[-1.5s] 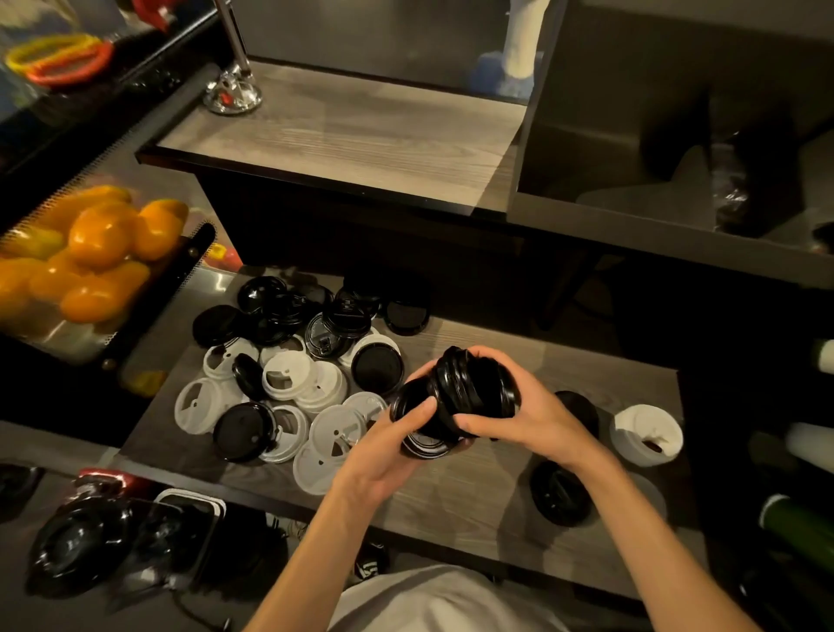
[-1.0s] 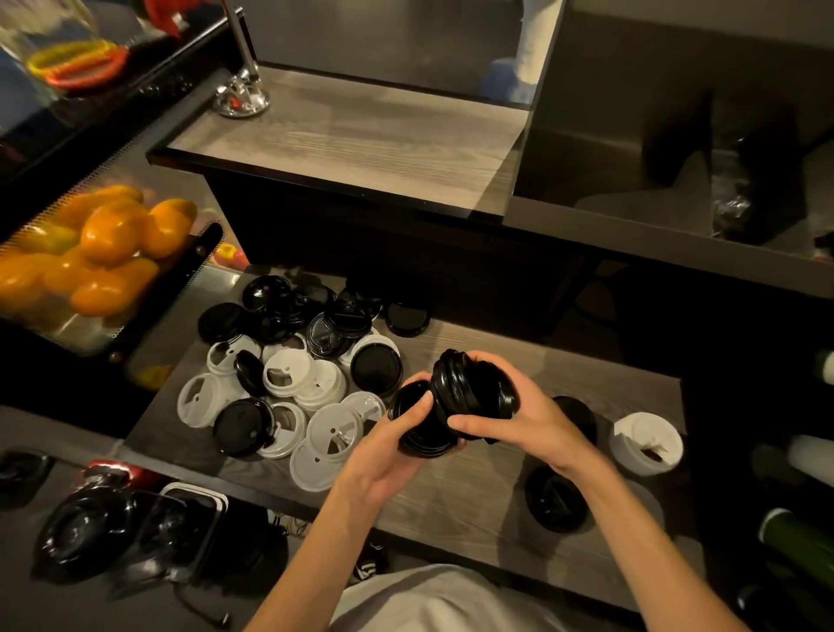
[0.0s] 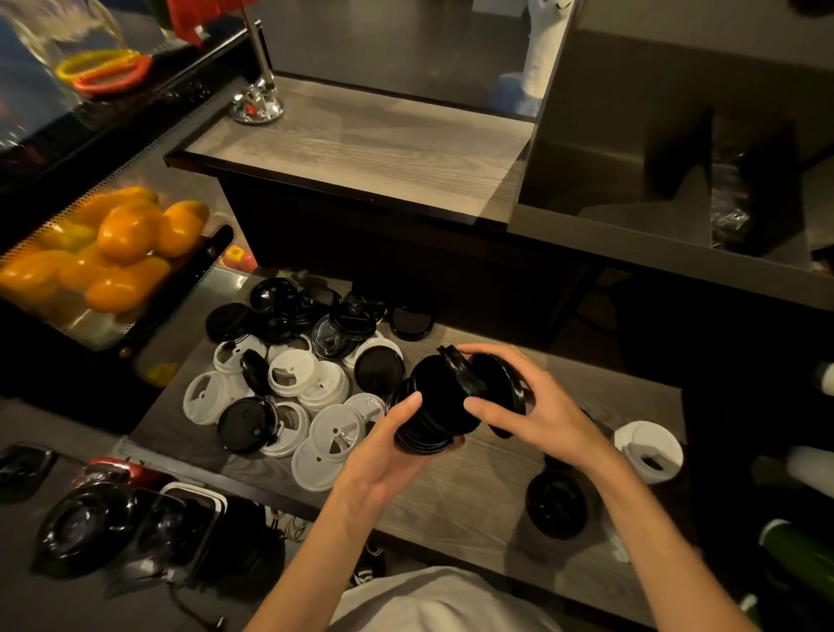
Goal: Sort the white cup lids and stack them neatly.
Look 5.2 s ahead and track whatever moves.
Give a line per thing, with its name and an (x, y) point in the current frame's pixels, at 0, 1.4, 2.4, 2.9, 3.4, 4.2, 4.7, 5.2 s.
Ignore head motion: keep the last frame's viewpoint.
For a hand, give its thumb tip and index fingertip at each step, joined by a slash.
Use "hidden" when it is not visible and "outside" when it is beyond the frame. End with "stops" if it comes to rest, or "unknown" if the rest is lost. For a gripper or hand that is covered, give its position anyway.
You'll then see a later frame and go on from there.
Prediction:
stack of black cup lids: (453, 399) (431, 402) (420, 402) (422, 390) (431, 387) (452, 389) (454, 389) (433, 383)
left hand: (434, 388)/(460, 380) (415, 396)/(448, 390) (423, 402)/(443, 379) (450, 411)/(427, 356) (459, 415)/(431, 349) (450, 432)/(447, 337) (459, 416)/(450, 336) (442, 411)/(427, 338)
right hand: (466, 402)/(463, 349) (428, 351)/(425, 320) (458, 390)/(464, 362) (461, 377)/(445, 340) (467, 370)/(451, 349) (500, 378)/(456, 364) (481, 382)/(459, 362) (461, 417)/(472, 339)

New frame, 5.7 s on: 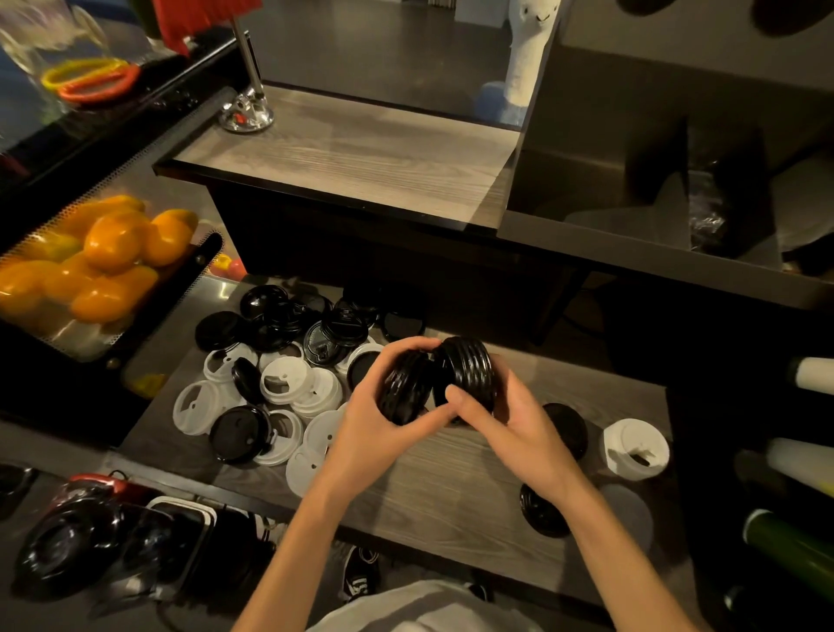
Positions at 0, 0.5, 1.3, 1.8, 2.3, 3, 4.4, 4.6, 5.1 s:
stack of black cup lids: (439, 381) (438, 387) (442, 401) (448, 391) (460, 391) (490, 396) (615, 476) (612, 476) (563, 502)
left hand: (451, 409)/(436, 347) (385, 360)/(411, 346) (420, 369)/(447, 355) (399, 363)/(433, 353) (434, 382)/(426, 331) (491, 437)/(467, 349) (590, 468)/(587, 466) (559, 452)/(554, 454) (495, 505)/(502, 496)
right hand: (454, 398)/(454, 356) (507, 354)/(484, 345) (461, 386)/(462, 347) (439, 421)/(464, 344) (458, 395)/(462, 358) (497, 409)/(480, 362) (568, 497)/(587, 424) (572, 499)/(596, 430) (539, 534)/(557, 464)

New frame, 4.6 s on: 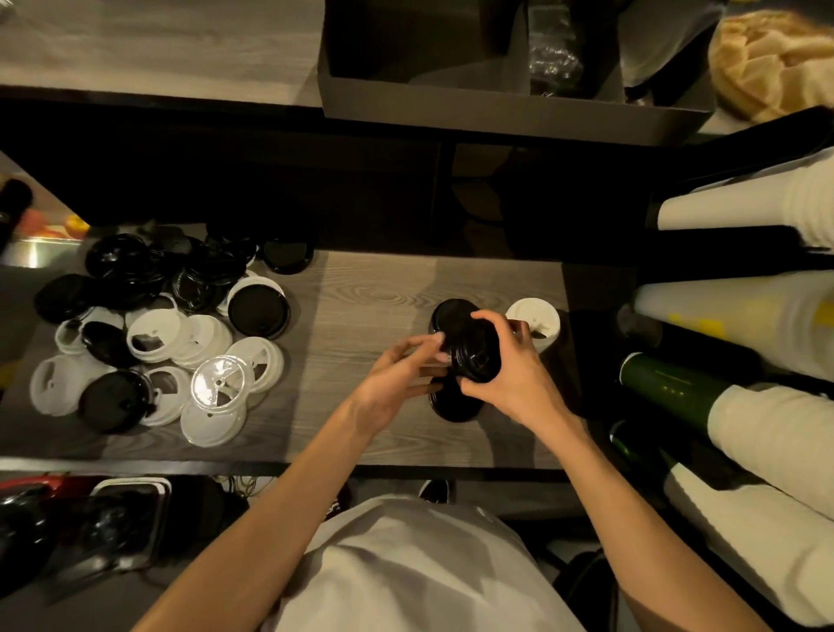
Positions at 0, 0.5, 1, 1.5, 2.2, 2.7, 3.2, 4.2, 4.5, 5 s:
stack of black cup lids: (474, 351) (447, 387) (446, 388) (409, 387) stops
translucent white cup lid: (212, 422) (212, 422) (212, 422) (212, 422) (214, 419) (274, 401) (232, 364) (262, 347) (260, 347) (235, 365)
white cup lid: (222, 383) (222, 383) (222, 383) (222, 383) (223, 383) (300, 353) (268, 346) (261, 341) (257, 341) (228, 361)
white cup lid: (257, 364) (257, 364) (257, 364) (257, 364) (280, 364) (299, 364) (269, 369) stops
left hand: (441, 341)/(443, 346) (400, 406)/(409, 396) (411, 408)/(422, 394) (337, 383)/(348, 377) (226, 446)/(180, 417) (276, 433)/(252, 379) (222, 353)/(224, 347) (231, 338)/(254, 307) (230, 340)/(255, 307) (256, 361)/(229, 334)
right hand: (461, 383)/(477, 313) (443, 421)/(456, 355) (441, 417)/(464, 356) (395, 379)/(399, 355) (241, 404)/(217, 358) (295, 383)/(297, 327) (244, 356)/(275, 324) (228, 356)/(266, 304) (217, 358)/(264, 307) (269, 337)/(283, 310)

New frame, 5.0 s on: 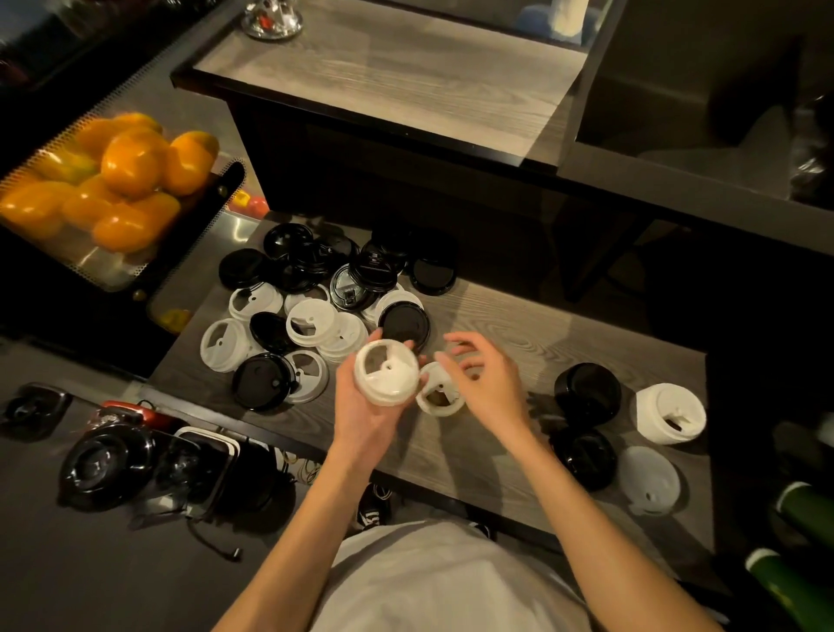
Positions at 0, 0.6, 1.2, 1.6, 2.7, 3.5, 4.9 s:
translucent white cup lid: (386, 374) (364, 402) (402, 405) (404, 408) (405, 383) (446, 377) (687, 406)
white cup lid: (386, 370) (364, 398) (404, 401) (407, 403) (438, 372) (453, 374) (694, 405)
white cup lid: (440, 390) (437, 391) (414, 382) (420, 389) (448, 373) (462, 374) (710, 403)
left hand: (418, 379)/(392, 345) (391, 401)/(372, 377) (383, 367)/(429, 372) (385, 370)/(429, 371) (394, 363)/(424, 344) (432, 353)/(462, 335) (701, 385)/(674, 380)
right hand: (433, 359)/(446, 337) (433, 420)/(438, 360) (396, 405)/(416, 344) (414, 427)/(410, 348) (417, 402)/(447, 332) (425, 395)/(466, 334) (691, 439)/(727, 371)

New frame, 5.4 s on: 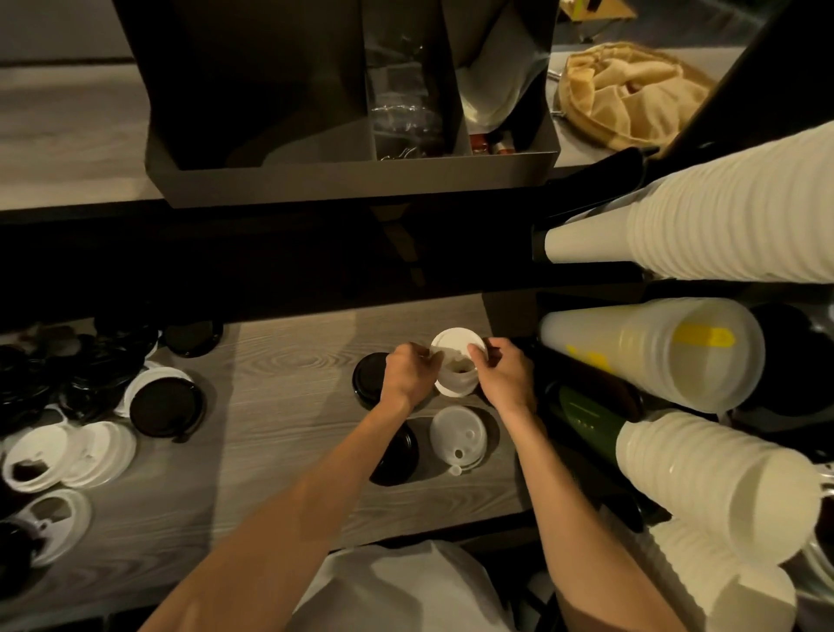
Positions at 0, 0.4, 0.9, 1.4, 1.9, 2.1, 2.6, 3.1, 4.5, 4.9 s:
black cup lid: (165, 408) (165, 408) (165, 408) (165, 408) (154, 404) (166, 403) (174, 418) (172, 450) (389, 426) (370, 376)
white cup lid: (154, 381) (154, 381) (154, 381) (154, 381) (154, 381) (142, 396) (143, 421) (137, 472) (310, 488) (313, 434)
left hand: (438, 353)/(436, 360) (437, 358)/(432, 367) (432, 357)/(422, 353) (236, 432)/(255, 426) (109, 500)/(124, 480) (92, 504)/(109, 487) (67, 450)/(97, 453) (133, 427)/(180, 420) (307, 460)/(324, 462) (309, 408)/(323, 404)
right hand: (471, 346)/(485, 343) (472, 350)/(481, 346) (473, 351)/(479, 352) (312, 380)/(313, 362) (128, 444)/(127, 362) (135, 436)/(155, 365) (126, 453)/(141, 386) (98, 513)/(141, 403) (367, 454)/(392, 399) (371, 402)/(365, 347)

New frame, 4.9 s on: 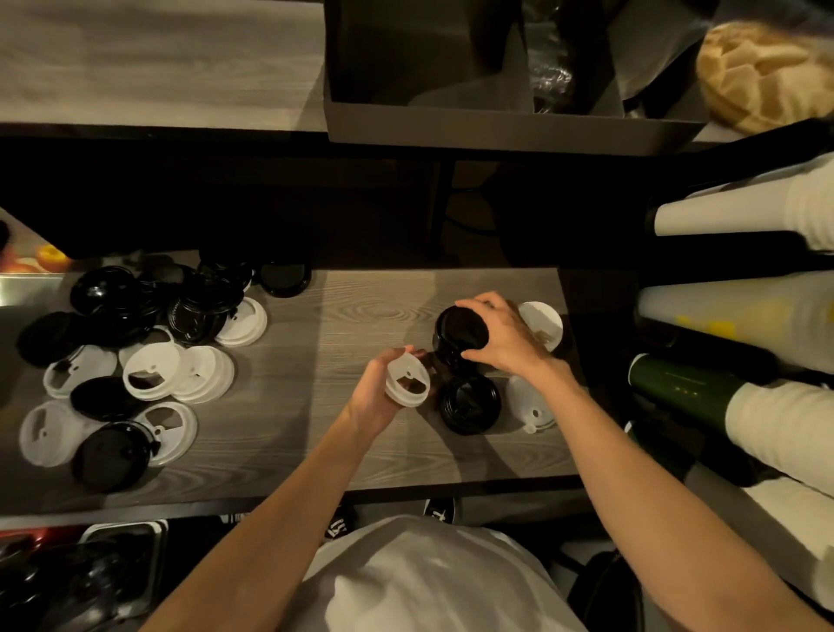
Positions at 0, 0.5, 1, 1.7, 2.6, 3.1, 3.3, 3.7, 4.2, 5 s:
white cup lid: (407, 379) (421, 372) (436, 356) (538, 327) (531, 326) stops
black cup lid: (284, 276) (284, 276) (284, 276) (284, 276) (284, 276) (282, 263) (287, 268) (324, 285) (355, 304) (343, 355)
black cup lid: (212, 292) (212, 292) (212, 292) (212, 292) (212, 292) (215, 279) (231, 276) (272, 286) (303, 305) (324, 321)
left hand: (406, 354)/(418, 353) (422, 346)/(434, 340) (415, 332)/(447, 342) (511, 321)/(524, 328) (267, 354)/(282, 351) (172, 339)/(187, 334) (170, 328)/(178, 324) (203, 317)/(198, 307) (217, 330)/(205, 317) (260, 309)/(303, 314)
right hand: (464, 356)/(460, 304) (466, 359)/(456, 306) (434, 387)/(436, 320) (546, 349)/(546, 299) (311, 333)/(316, 290) (187, 267)/(218, 250) (207, 283)/(232, 262) (259, 325)/(283, 299) (284, 345)/(282, 275) (304, 329)/(324, 307)

